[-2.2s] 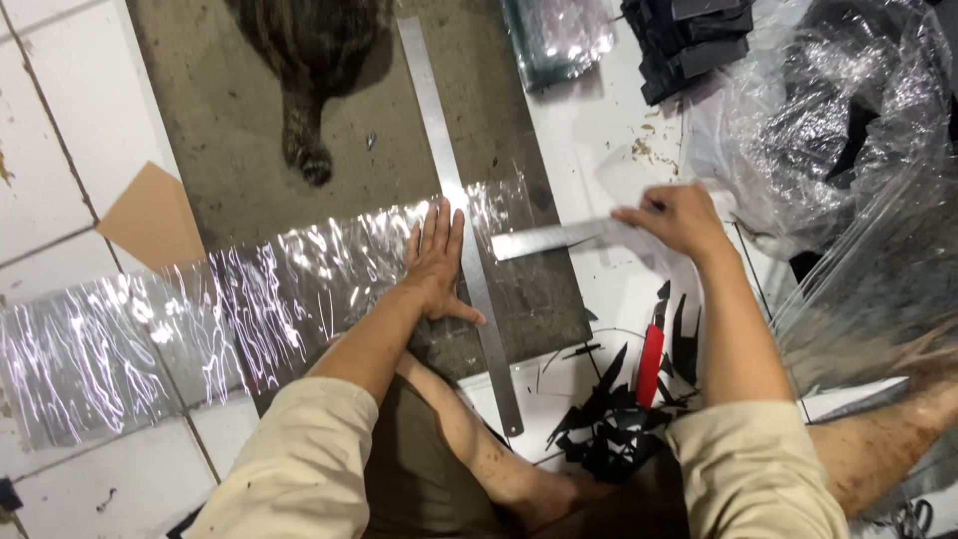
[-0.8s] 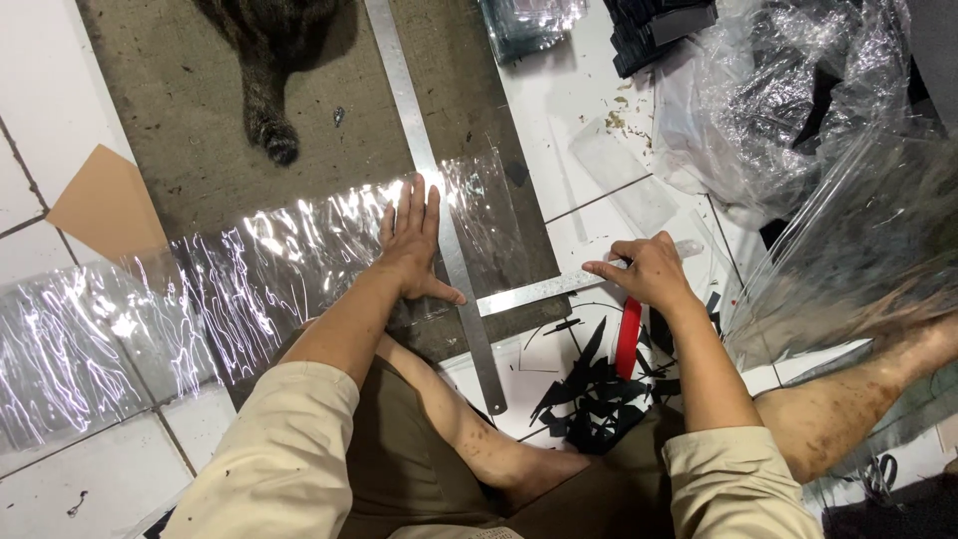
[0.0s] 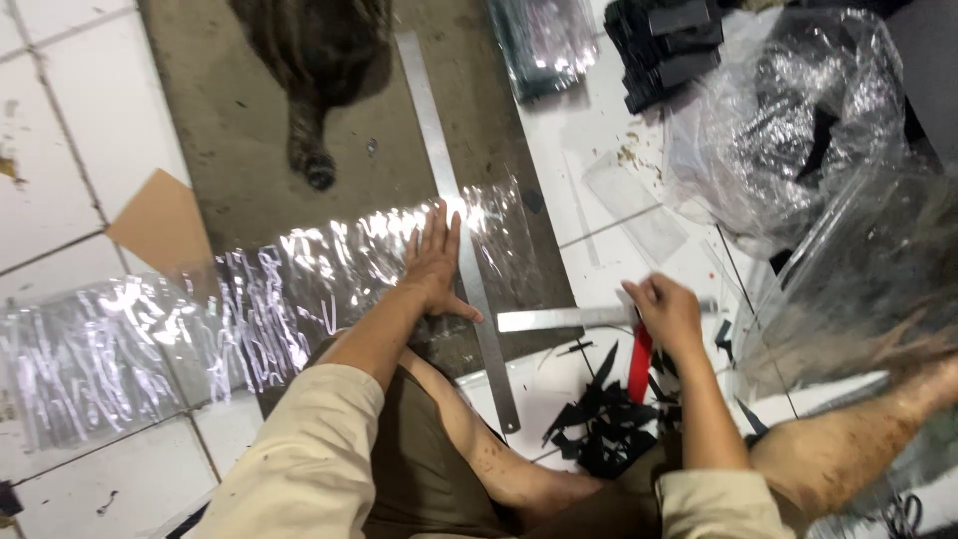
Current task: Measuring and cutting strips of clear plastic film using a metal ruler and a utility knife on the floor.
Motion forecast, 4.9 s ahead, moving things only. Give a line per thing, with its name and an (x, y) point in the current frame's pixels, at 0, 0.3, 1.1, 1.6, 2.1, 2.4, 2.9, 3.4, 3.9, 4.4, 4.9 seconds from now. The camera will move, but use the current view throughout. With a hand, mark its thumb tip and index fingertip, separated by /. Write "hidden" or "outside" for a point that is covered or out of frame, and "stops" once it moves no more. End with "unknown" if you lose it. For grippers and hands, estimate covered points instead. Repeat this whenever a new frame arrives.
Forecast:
short metal ruler: (603, 316) (615, 349) (616, 316) stops
red utility knife: (641, 358) (641, 358) (641, 358) (639, 349) (625, 315) (490, 246) (470, 219) (491, 293) (509, 350) (471, 210) (485, 279)
left hand: (480, 321)/(454, 213) (477, 320)/(456, 214) (478, 292)/(457, 217) stops
right hand: (622, 290)/(643, 305) (653, 323)/(656, 354) (659, 332)/(690, 323) (657, 327)/(675, 324) (619, 319)/(631, 294) (504, 262)/(500, 226) (489, 237)/(478, 205) (511, 316)/(501, 280) (537, 380)/(524, 337) (490, 229)/(484, 198) (508, 300)/(499, 265)

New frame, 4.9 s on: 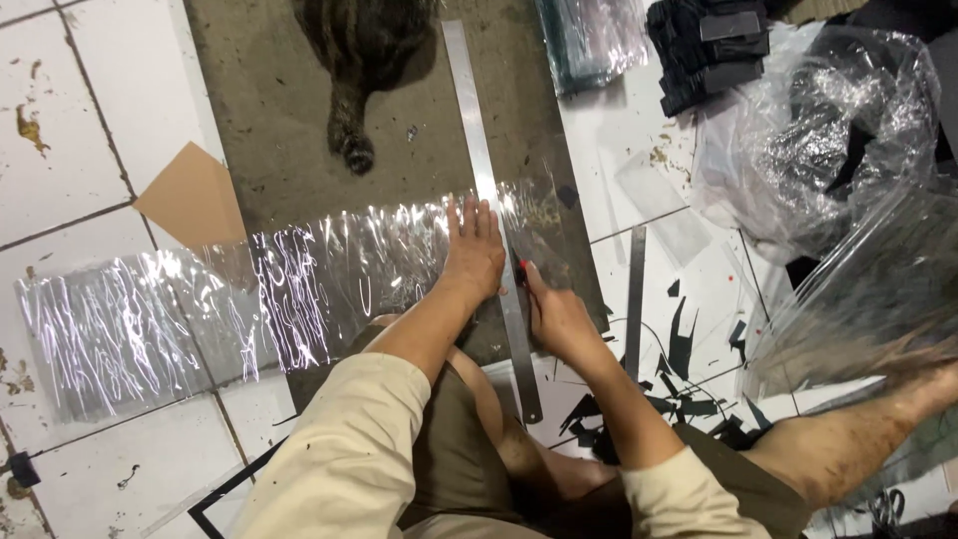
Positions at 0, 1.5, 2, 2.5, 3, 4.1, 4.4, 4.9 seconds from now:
red utility knife: (524, 280) (524, 283) (543, 356) (512, 205) (526, 277) (513, 217) (540, 320) (528, 218)
right hand: (535, 300)/(525, 264) (538, 306)/(530, 271) (560, 396)/(545, 343) (524, 227)/(515, 189) (532, 298)/(525, 265) (524, 238)/(513, 207) (552, 350)/(538, 306) (532, 240)/(530, 204)

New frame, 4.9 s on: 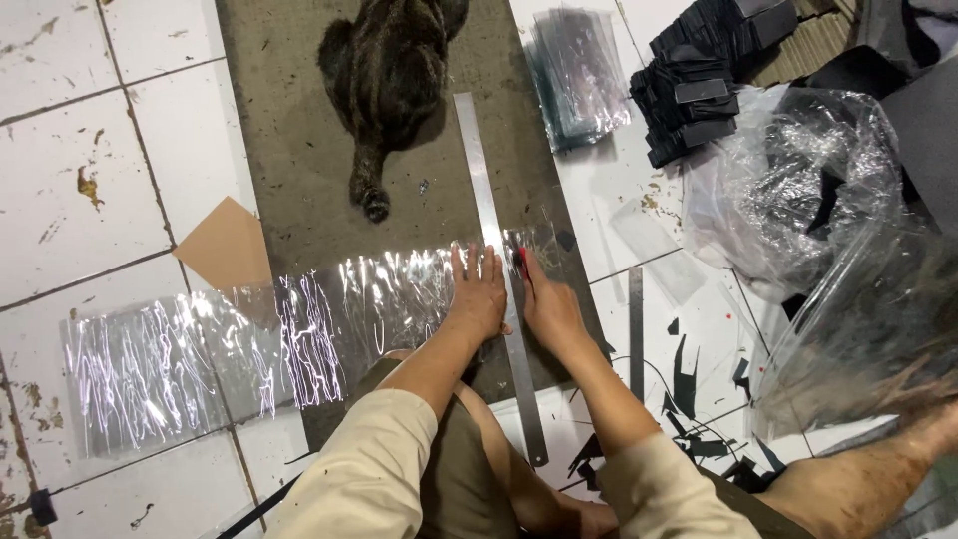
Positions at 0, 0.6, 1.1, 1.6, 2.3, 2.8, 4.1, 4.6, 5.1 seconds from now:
red utility knife: (525, 266) (516, 289) (590, 340) (630, 299) (646, 58) (661, 326) hidden outside outside
long clear plastic film strip: (314, 338) (314, 338) (314, 338) (314, 338) (314, 338) (299, 337) outside outside outside
small cut piece of clear film: hidden hidden (543, 278) (562, 291) (587, 54) (590, 56) hidden hidden hidden
left hand: (509, 335)/(496, 260) (505, 332)/(493, 258) (509, 326)/(496, 252) (510, 332)/(497, 257) (514, 320)/(498, 246) (511, 287)/(498, 231) outside outside (421, 534)/(418, 532)
right hand: (529, 286)/(527, 254) (529, 312)/(520, 280) (575, 357)/(585, 352) (600, 305)/(611, 303) (619, 81)/(638, 77) (636, 337)/(662, 326) (397, 467)/(388, 455) (659, 318)/(646, 346) (665, 270)/(643, 283)

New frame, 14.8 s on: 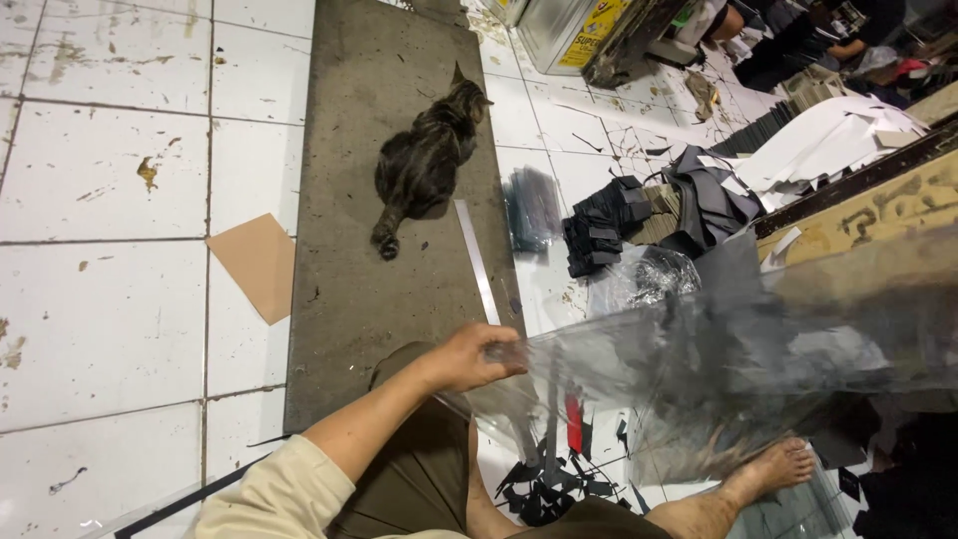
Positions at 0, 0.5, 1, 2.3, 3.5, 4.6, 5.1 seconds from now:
long metal ruler: (494, 323) (494, 323) (494, 323) (480, 322) (466, 320) (519, 305) (457, 335)
long clear plastic film strip: (733, 337) (688, 352) (552, 281) (306, 333) (291, 339) (288, 346) (299, 337)
left hand: (520, 375)/(520, 357) (449, 380)/(449, 368) (293, 268)/(281, 250) (381, 357)/(389, 317) (417, 380)/(439, 331) (411, 384)/(430, 324) (412, 364)/(410, 306)

